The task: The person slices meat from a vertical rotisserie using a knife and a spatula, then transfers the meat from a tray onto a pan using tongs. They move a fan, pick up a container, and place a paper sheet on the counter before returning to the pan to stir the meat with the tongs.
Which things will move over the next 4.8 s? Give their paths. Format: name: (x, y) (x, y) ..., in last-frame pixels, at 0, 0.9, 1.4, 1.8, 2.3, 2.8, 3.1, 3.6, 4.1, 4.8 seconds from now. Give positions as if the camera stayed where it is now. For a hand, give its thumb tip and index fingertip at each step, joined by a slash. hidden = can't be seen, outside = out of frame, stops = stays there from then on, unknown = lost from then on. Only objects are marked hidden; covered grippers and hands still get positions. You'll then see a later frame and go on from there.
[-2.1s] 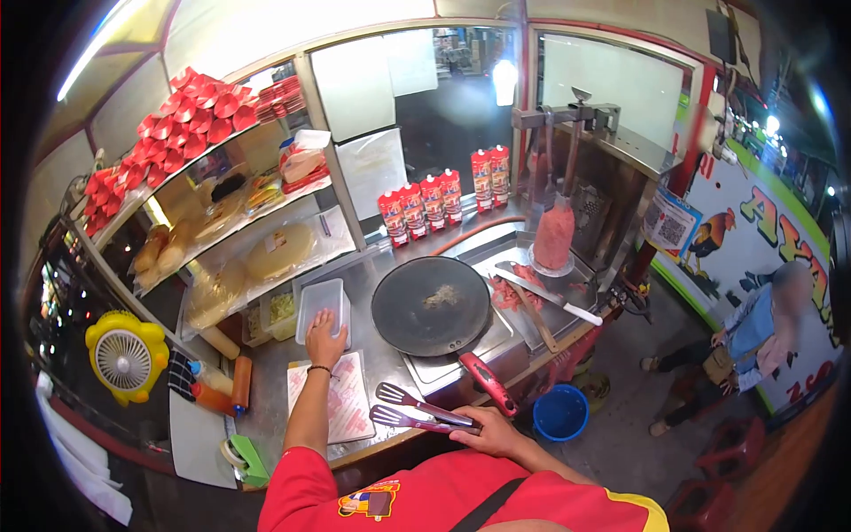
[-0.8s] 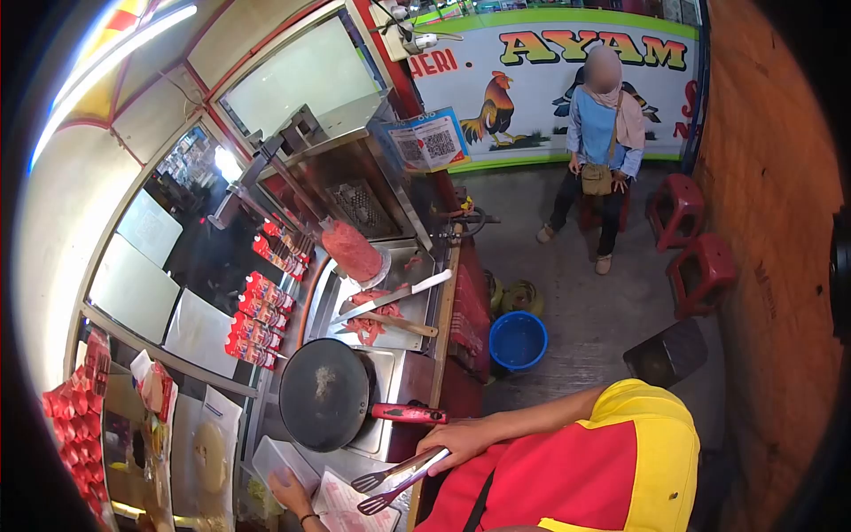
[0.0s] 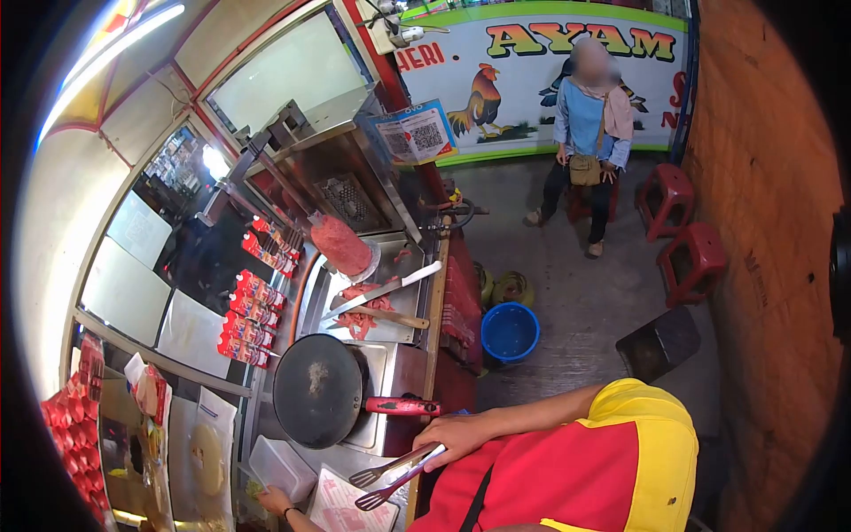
metal tongs with red grips: (399, 473) (396, 475) (386, 508) (381, 509) (361, 510) (359, 509) (359, 509) (350, 513) (268, 486) (271, 479)
translucent plastic lid: (277, 467) (277, 467) (277, 467) (277, 467) (277, 467) (278, 466) (276, 463) (270, 466) outside outside
left hand: (265, 481)/(265, 489) (266, 478)/(256, 476) (258, 458)/(249, 460) (256, 454)/(251, 459) (258, 451)/(251, 460) (258, 448)/(250, 461) (244, 444)/(243, 454) (236, 469)/(235, 459) outside outside
right hand: (429, 466)/(420, 452) (426, 475)/(421, 460) (416, 513)/(417, 493) (410, 518)/(412, 496) (389, 517)/(390, 495) (385, 515)/(385, 495) (386, 514)/(384, 493) (377, 518)/(368, 502) (273, 488)/(276, 473) (272, 478)/(273, 466)

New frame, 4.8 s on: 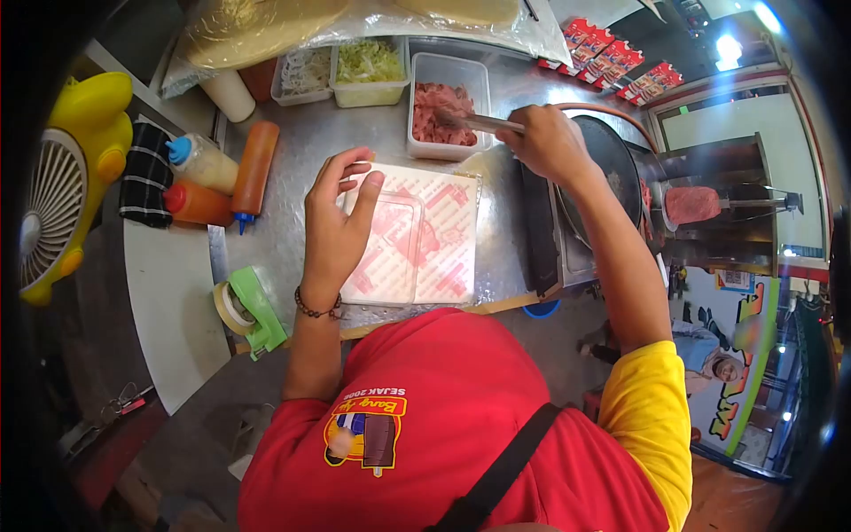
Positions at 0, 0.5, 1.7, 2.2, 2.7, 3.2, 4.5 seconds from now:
metal tongs with red grips: (485, 122) (521, 118) (662, 221) (662, 227) (666, 258) (666, 269) (514, 111)
bunch of sliced meat strips: (443, 109) (476, 87) (632, 180) (608, 184) (601, 180) stops
left hand: (375, 171)/(366, 148) (410, 253)/(414, 205) (347, 272)/(313, 260) (342, 271)/(320, 266) (347, 271)/(327, 269) (340, 273)/(329, 271) (348, 277)/(317, 280)
right hand: (501, 131)/(516, 131) (538, 135)/(550, 135) (679, 240)/(681, 230) (670, 249)/(674, 231) (673, 281)/(672, 268) (672, 293)/(670, 279) (527, 124)/(537, 113)

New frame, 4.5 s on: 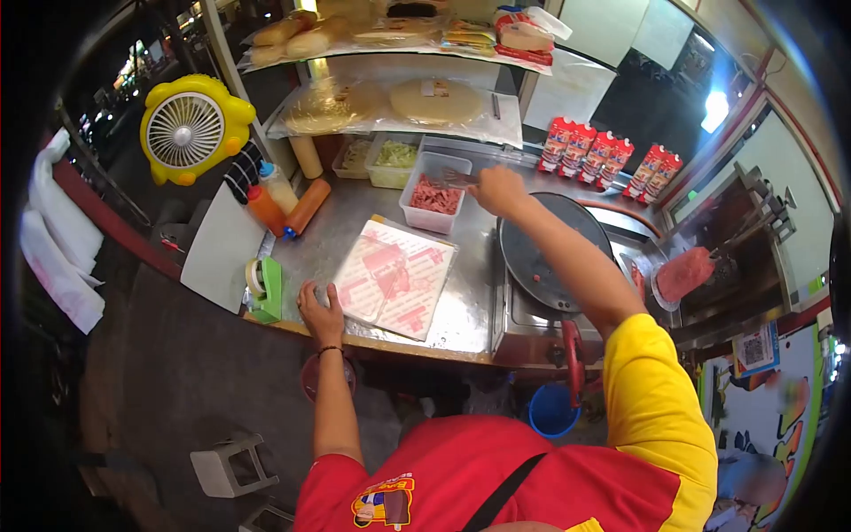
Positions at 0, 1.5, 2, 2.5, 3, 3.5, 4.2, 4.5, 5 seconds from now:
metal tongs with red grips: (461, 180) (624, 268) (609, 258) (455, 180) (589, 218) (652, 317) (459, 450) (452, 437) (416, 318)
left hand: (332, 281)/(313, 279) (333, 280)/(324, 283) (332, 281)/(320, 282) (328, 280)/(313, 285) (331, 281)/(318, 286) (333, 281)/(324, 288) (404, 406)/(412, 402) (445, 464)/(462, 455) (419, 354)/(413, 354)
right hand: (470, 188)/(484, 183) (631, 286)/(637, 281) (628, 268)/(637, 264) (457, 177)/(476, 167) (613, 232)/(618, 235) (659, 352)/(660, 346) (466, 485)/(470, 474) (454, 477)/(473, 449) (491, 462)/(503, 447)

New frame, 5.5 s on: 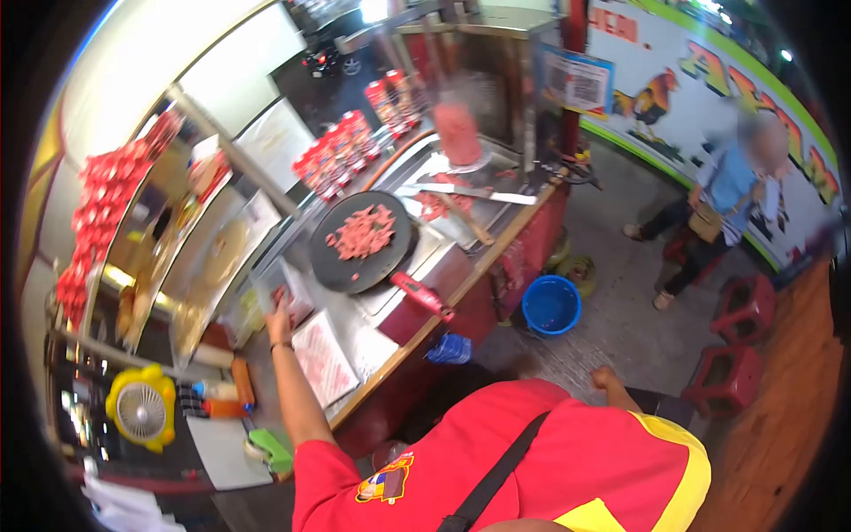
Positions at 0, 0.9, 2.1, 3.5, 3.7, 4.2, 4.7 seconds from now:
long white-handled knife: (469, 192) (462, 191) (481, 195) (460, 119) (467, 128) (458, 134) (467, 150)
wooden-handled spatula: (465, 218) (465, 218) (486, 208) (465, 182) (464, 182) (460, 178) (456, 174)
left hand: (283, 293)/(282, 290) (483, 335)/(489, 337) (506, 214)/(492, 208) (507, 211)/(490, 203) (504, 209)/(488, 199) (498, 202)/(482, 192) (489, 189)/(479, 180)
right hand: (588, 366)/(592, 375) (506, 197)/(514, 185) (537, 208)/(526, 193) (489, 161)/(481, 141) (503, 176)/(494, 155) (487, 167)/(477, 149) (504, 184)/(491, 167)

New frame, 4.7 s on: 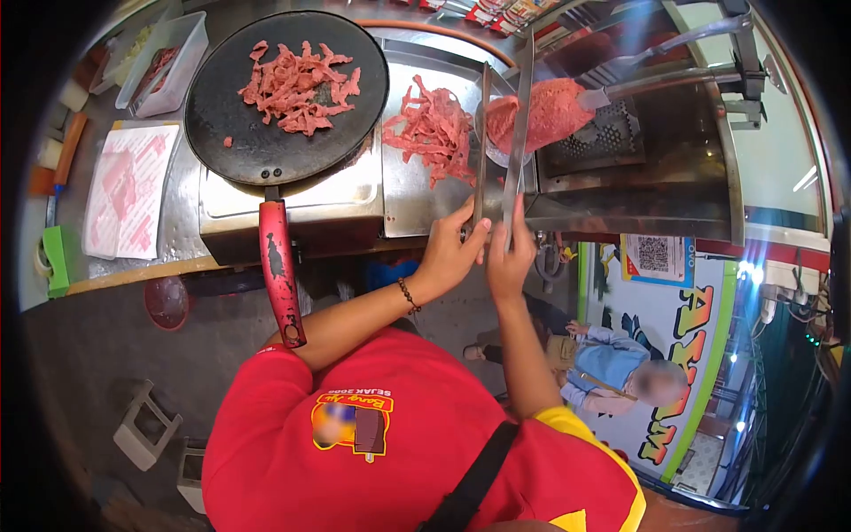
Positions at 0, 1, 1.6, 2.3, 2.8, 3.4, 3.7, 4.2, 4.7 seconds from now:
long white-handled knife: (519, 137) (499, 174) (534, 128) (587, 93) (555, 116) (529, 125) (514, 146) (503, 166) (495, 160)
wooden-handled spatula: (481, 149) (483, 143) (491, 137) (475, 175) (477, 164) (476, 153) (477, 147) (480, 142) (483, 143)
left hand: (489, 218)/(491, 189) (492, 209)/(497, 185) (493, 194)/(501, 176) (468, 262)/(467, 225) (475, 243)/(473, 208) (482, 230)/(483, 194) (485, 215)/(488, 185) (489, 206)/(497, 188) (492, 202)/(499, 193)
right hand: (503, 220)/(517, 190) (499, 265)/(510, 235) (522, 212)/(539, 173) (552, 157)/(579, 131) (525, 194)/(547, 164) (508, 212)/(529, 183) (500, 235)/(514, 206) (498, 250)/(509, 219) (498, 234)/(507, 201)

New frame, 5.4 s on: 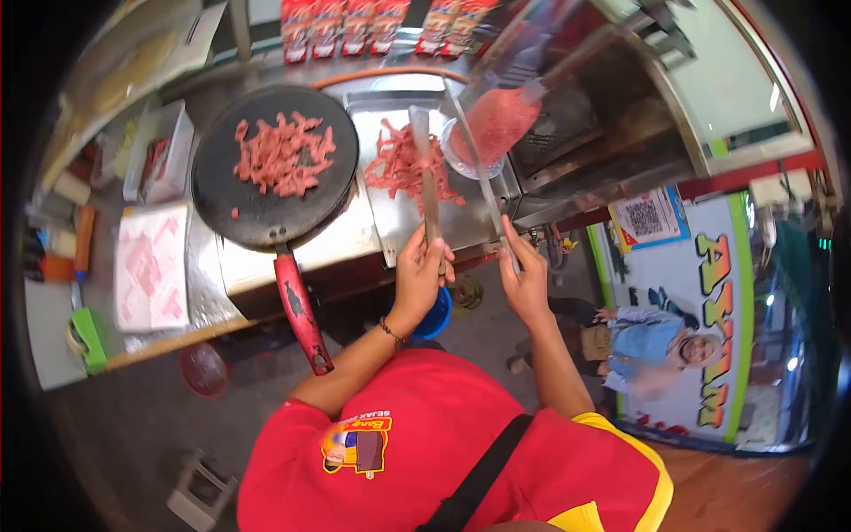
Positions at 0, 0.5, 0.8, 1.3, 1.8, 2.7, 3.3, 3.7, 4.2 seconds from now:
long white-handled knife: (476, 162) (498, 231) (523, 271) (536, 331) (538, 352) (541, 353) (519, 345) (497, 338) (445, 343)
wooden-handled spatula: (427, 180) (407, 199) (398, 209) stops
left hand: (440, 235)/(444, 221) (427, 228)/(440, 228) (415, 239)/(436, 249) (531, 384)/(522, 385) outside outside outside outside (305, 470)/(310, 480)
right hand: (507, 245)/(510, 211) (506, 305)/(516, 267) (522, 336)/(533, 302) (540, 370)/(550, 345) (544, 389)/(555, 365) (548, 391)/(556, 368) (535, 393)/(540, 373) (500, 385)/(508, 362) (453, 383)/(461, 358)

